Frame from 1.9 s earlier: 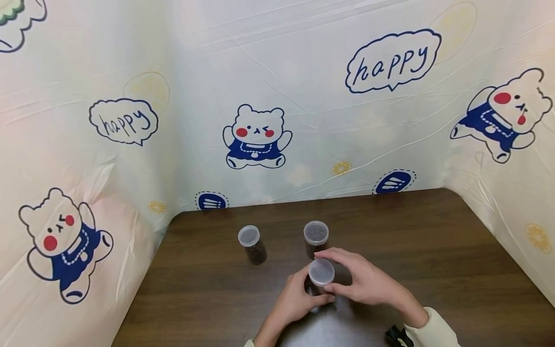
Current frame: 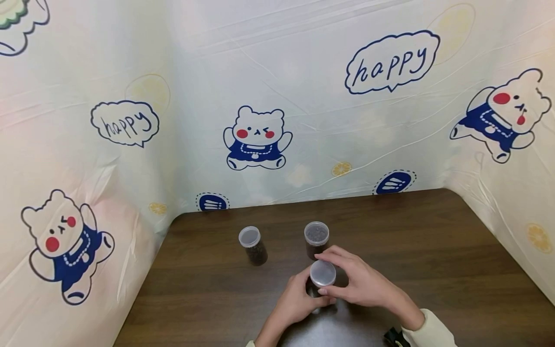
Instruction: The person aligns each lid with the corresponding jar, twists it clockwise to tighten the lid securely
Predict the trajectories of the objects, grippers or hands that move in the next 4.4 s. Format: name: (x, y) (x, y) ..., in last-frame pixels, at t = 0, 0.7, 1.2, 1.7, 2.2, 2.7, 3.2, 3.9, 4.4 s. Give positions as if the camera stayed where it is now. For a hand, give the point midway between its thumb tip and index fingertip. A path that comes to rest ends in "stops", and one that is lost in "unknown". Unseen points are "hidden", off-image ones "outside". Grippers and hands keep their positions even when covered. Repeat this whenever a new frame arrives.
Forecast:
clear lidded jar with dark contents: (322, 279) (322, 278) (323, 279) (327, 276) (344, 265) (359, 248) (369, 234) (376, 227) (376, 226)
left hand: (325, 285) (325, 285) (324, 288) (326, 284) (342, 275) (356, 259) (366, 243) (371, 237) (372, 238)
right hand: (308, 274) (308, 277) (309, 279) (313, 274) (331, 261) (348, 244) (361, 229) (368, 220) (369, 219)

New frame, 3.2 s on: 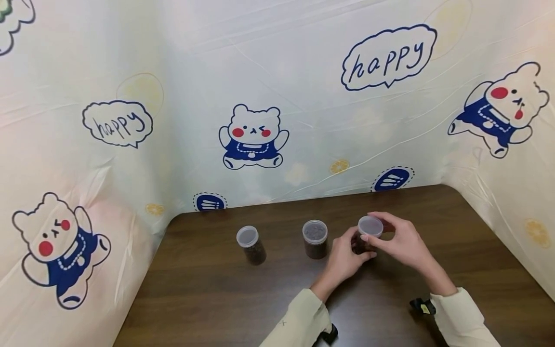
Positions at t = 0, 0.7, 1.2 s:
right hand: (359, 227) (366, 218) (367, 217)

